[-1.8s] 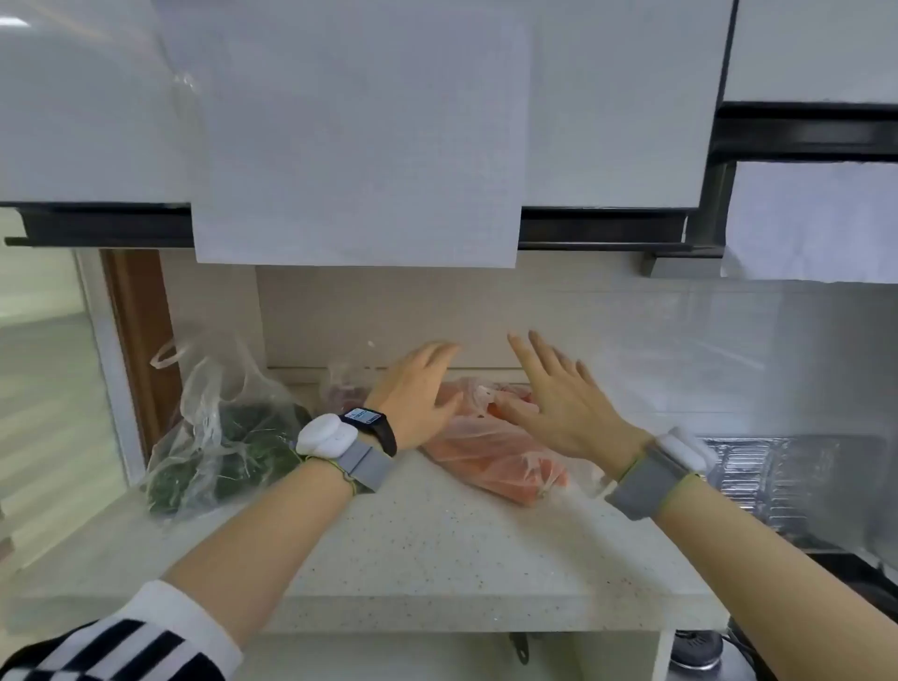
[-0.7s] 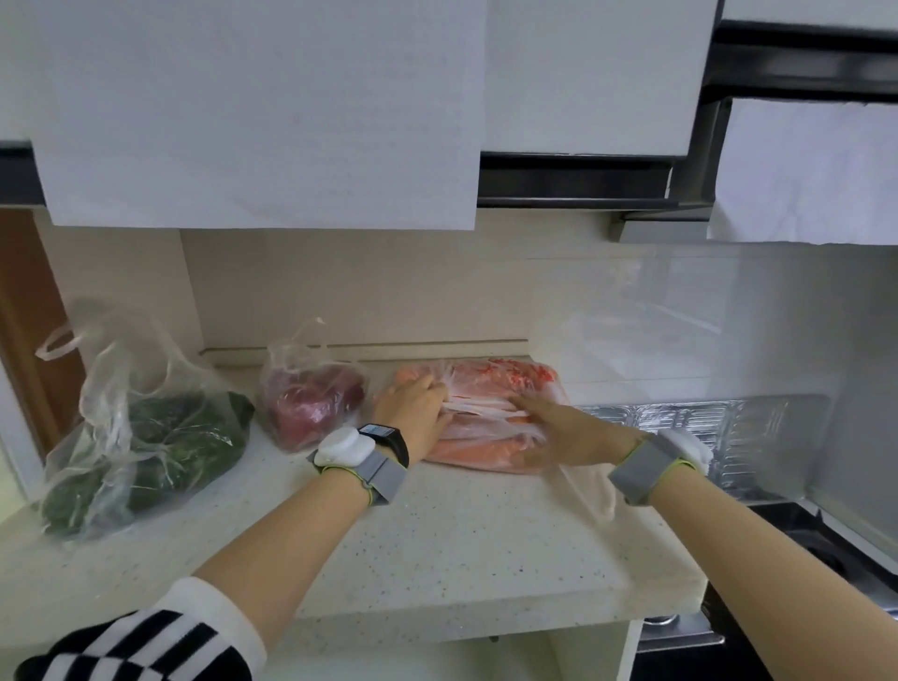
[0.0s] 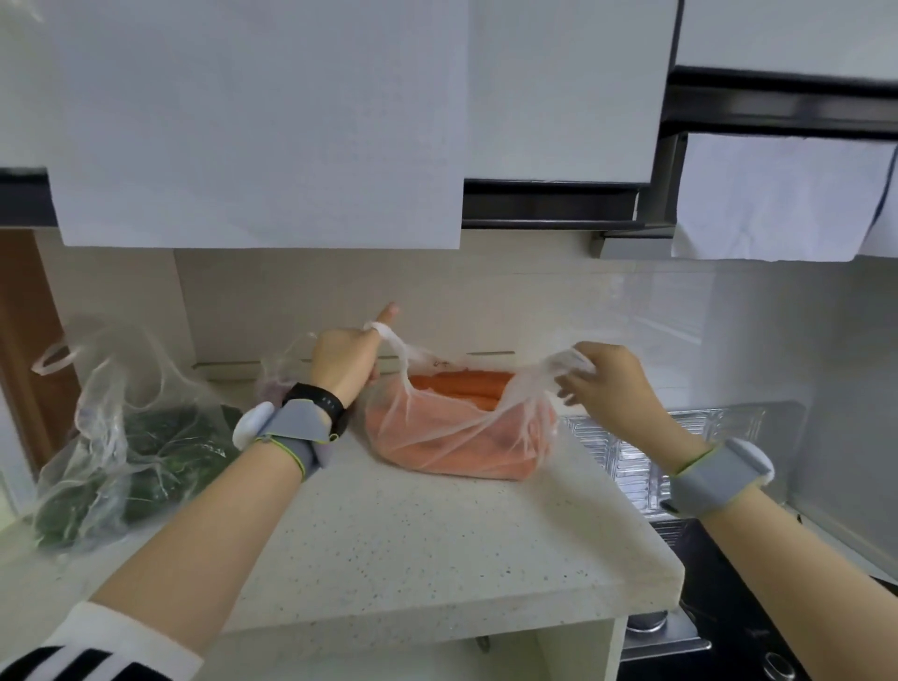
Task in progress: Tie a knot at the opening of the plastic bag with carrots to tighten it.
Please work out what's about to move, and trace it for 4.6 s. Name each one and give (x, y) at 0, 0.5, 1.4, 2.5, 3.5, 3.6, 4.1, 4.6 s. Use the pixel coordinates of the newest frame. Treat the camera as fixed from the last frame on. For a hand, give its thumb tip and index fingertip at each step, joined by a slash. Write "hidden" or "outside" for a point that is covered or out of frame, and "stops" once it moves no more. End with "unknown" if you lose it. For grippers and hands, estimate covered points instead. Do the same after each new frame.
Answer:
clear plastic bag of carrots: (460, 425) (471, 424) (482, 427) (461, 431) (452, 425) (453, 425) (448, 431) (448, 431)
left hand: (393, 311)/(385, 356) (463, 363)/(468, 302) (482, 344)/(498, 374) (466, 379)/(464, 377) (449, 383)/(453, 384) (444, 389)/(448, 387) (424, 407)/(440, 400) (439, 404)/(435, 401)
right hand: (566, 375)/(568, 383) (529, 360)/(509, 351) (504, 351)/(504, 363) (464, 381)/(488, 380) (456, 373)/(453, 374) (455, 385)/(442, 384) (453, 402)/(443, 404) (438, 404)/(458, 410)

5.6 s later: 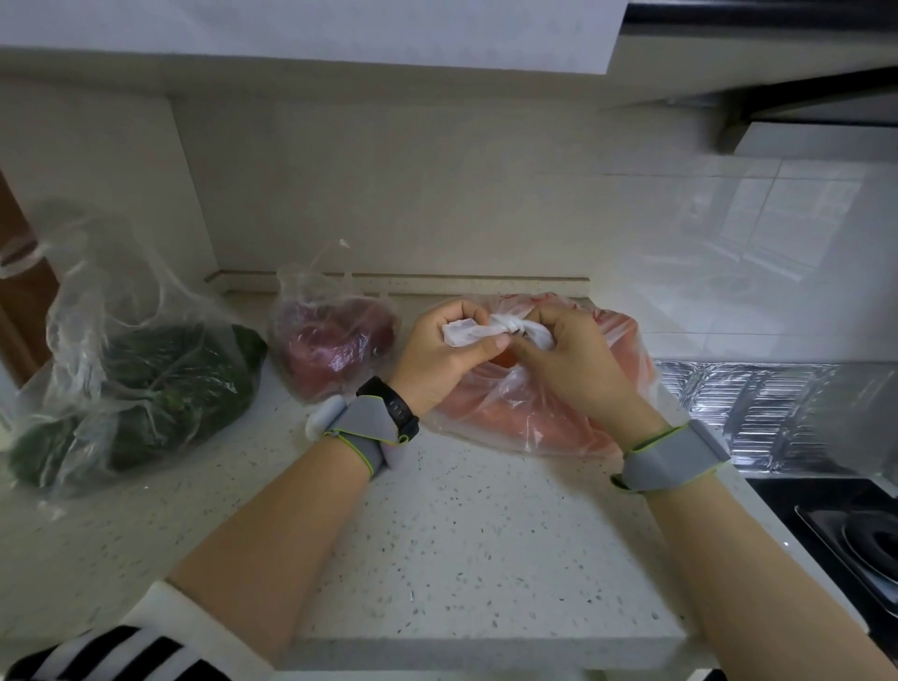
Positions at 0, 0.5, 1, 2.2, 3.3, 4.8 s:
left hand: (505, 339)/(490, 332) (504, 342)/(503, 338) (487, 322)/(498, 316) (421, 267)/(416, 304) (542, 355)/(548, 300) (419, 266)/(415, 275)
right hand: (505, 336)/(520, 348) (512, 336)/(511, 341) (566, 283)/(548, 312) (619, 261)/(614, 270) (525, 319)/(560, 263) (635, 261)/(635, 269)

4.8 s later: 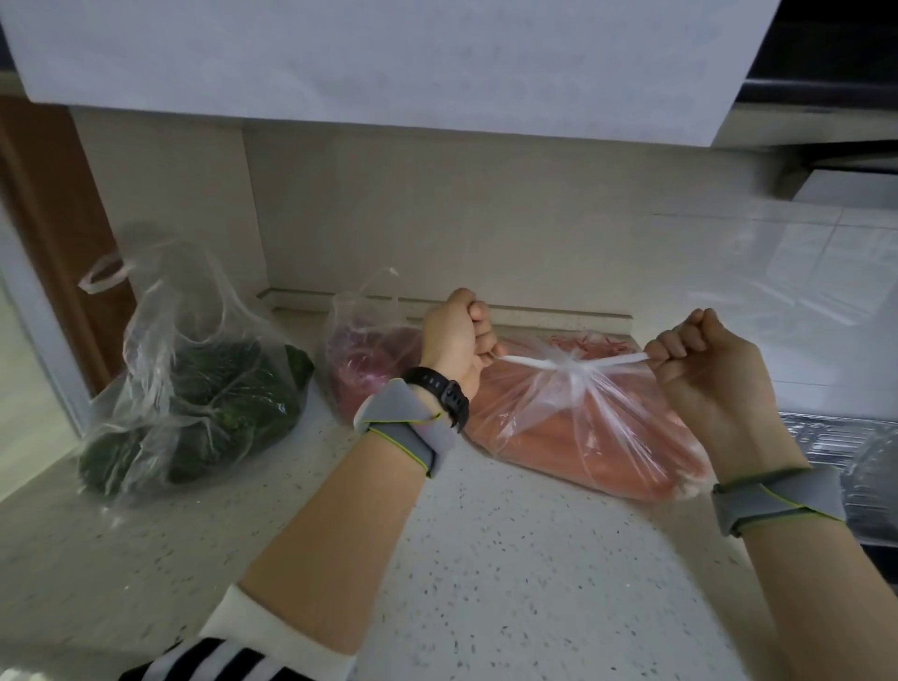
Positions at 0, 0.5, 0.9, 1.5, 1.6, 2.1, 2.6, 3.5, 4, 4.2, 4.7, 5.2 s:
clear plastic bag of carrots: (579, 418) (568, 425) (564, 429) (573, 435) (577, 435) stops
left hand: (475, 302)/(474, 314) (446, 323)/(451, 329) (494, 350)/(510, 325) (540, 399)/(544, 371) (549, 397)/(546, 379) (535, 355)/(548, 371) (572, 344)/(572, 374) (561, 347)/(558, 385) (545, 355)/(550, 368) (564, 366)/(559, 376) (565, 387)/(553, 379) (553, 381)/(564, 377)
right hand: (695, 310)/(697, 319) (687, 345)/(690, 347) (657, 337)/(665, 336) (592, 382)/(582, 370) (595, 380)/(584, 371) (623, 348)/(617, 373) (644, 322)/(626, 347) (620, 361)/(618, 381) (586, 392)/(605, 418) (569, 410)/(588, 438) (574, 401)/(586, 435) (583, 382)/(558, 386)

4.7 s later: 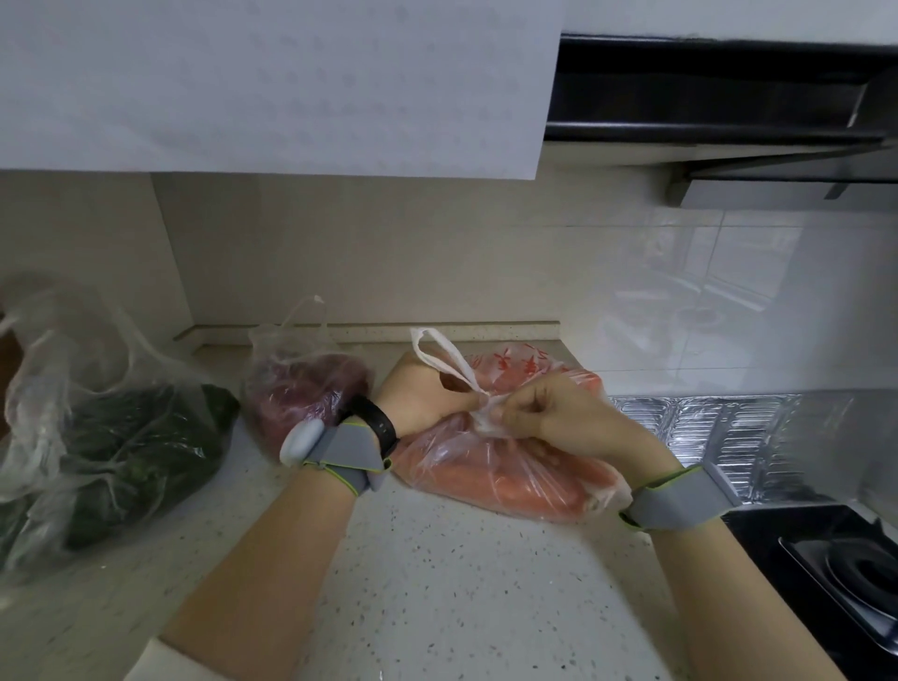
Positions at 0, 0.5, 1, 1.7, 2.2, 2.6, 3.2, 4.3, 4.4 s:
clear plastic bag of carrots: (502, 445) (505, 445) (508, 441) (484, 454) (477, 457) stops
left hand: (484, 398)/(475, 391) (472, 394)/(484, 388) (470, 381)/(480, 370) (445, 396)/(441, 393) (443, 387)/(443, 387) (434, 406)/(447, 396) (434, 407)/(420, 413) (427, 354)/(434, 384) (429, 362)/(432, 389)
right hand: (490, 411)/(503, 442) (502, 391)/(479, 397) (497, 394)/(485, 396) (450, 389)/(442, 398) (449, 388)/(439, 392) (452, 391)/(452, 396) (465, 387)/(466, 391) (453, 381)/(455, 385) (458, 380)/(458, 388)

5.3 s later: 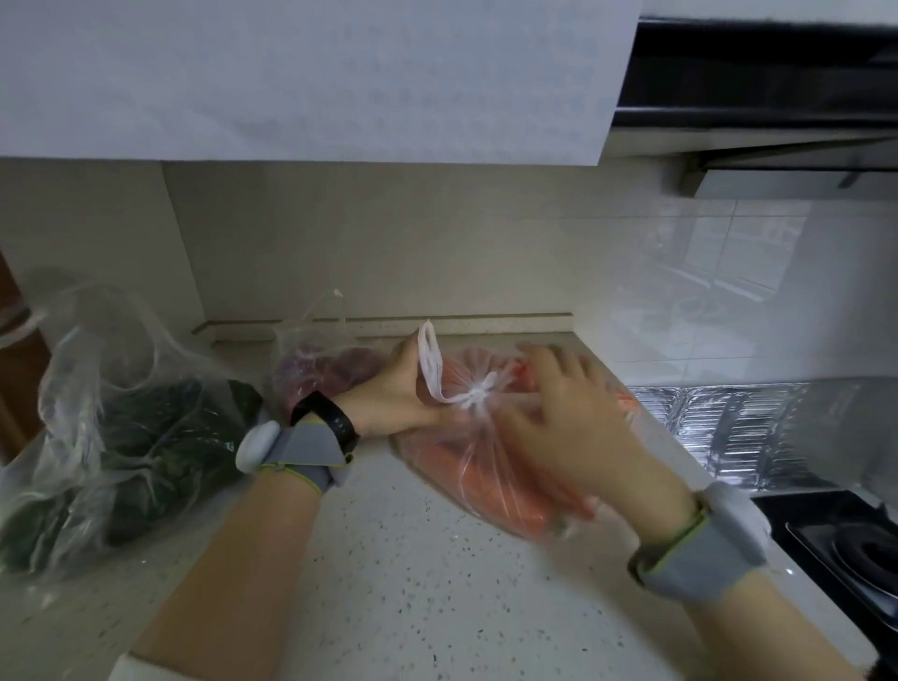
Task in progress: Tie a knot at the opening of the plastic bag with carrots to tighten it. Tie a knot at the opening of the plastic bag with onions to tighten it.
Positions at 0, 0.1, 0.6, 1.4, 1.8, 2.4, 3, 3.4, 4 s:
clear plastic bag of carrots: (498, 440) (515, 434) (520, 405) (513, 349) (492, 357) stops
clear plastic bag of red onions: (323, 374) (323, 374) (323, 374) (323, 374) (323, 374) (313, 396) (314, 432) (337, 426) (381, 441)
left hand: (475, 409)/(436, 328) (475, 472)/(473, 402) unknown
right hand: (490, 396)/(520, 347) (456, 465)/(498, 380) (521, 456)/(517, 360) (534, 387)/(538, 347) (394, 364)/(388, 350) (357, 355)/(363, 363) (397, 377)/(439, 381) (426, 355)/(416, 393) (514, 288)/(496, 323)

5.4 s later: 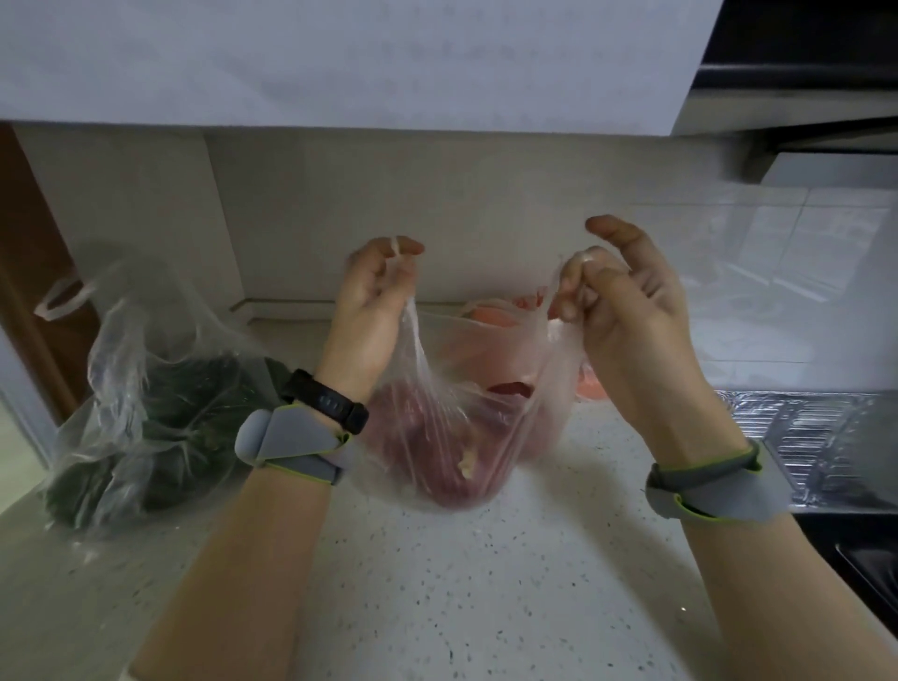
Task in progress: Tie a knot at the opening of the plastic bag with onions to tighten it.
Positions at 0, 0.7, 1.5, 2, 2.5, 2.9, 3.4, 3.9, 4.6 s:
clear plastic bag of red onions: (456, 435) (457, 445) (447, 445) (438, 444) (447, 445) (445, 443) (447, 446) (450, 443) (464, 443)
left hand: (413, 257)/(428, 252) (497, 313)/(513, 359) (463, 328)/(476, 355) (466, 346)/(478, 333) (463, 343)/(473, 344) (465, 351)/(475, 335) (478, 363)/(483, 347) (466, 356)/(457, 353) (423, 284)/(405, 335)
right hand: (583, 267)/(586, 225) (498, 274)/(488, 249) (494, 322)/(485, 350) (442, 366)/(479, 347) (475, 366)/(459, 377) (478, 329)/(457, 342) (476, 339)/(474, 347) (503, 330)/(502, 343) (516, 321)/(552, 329)

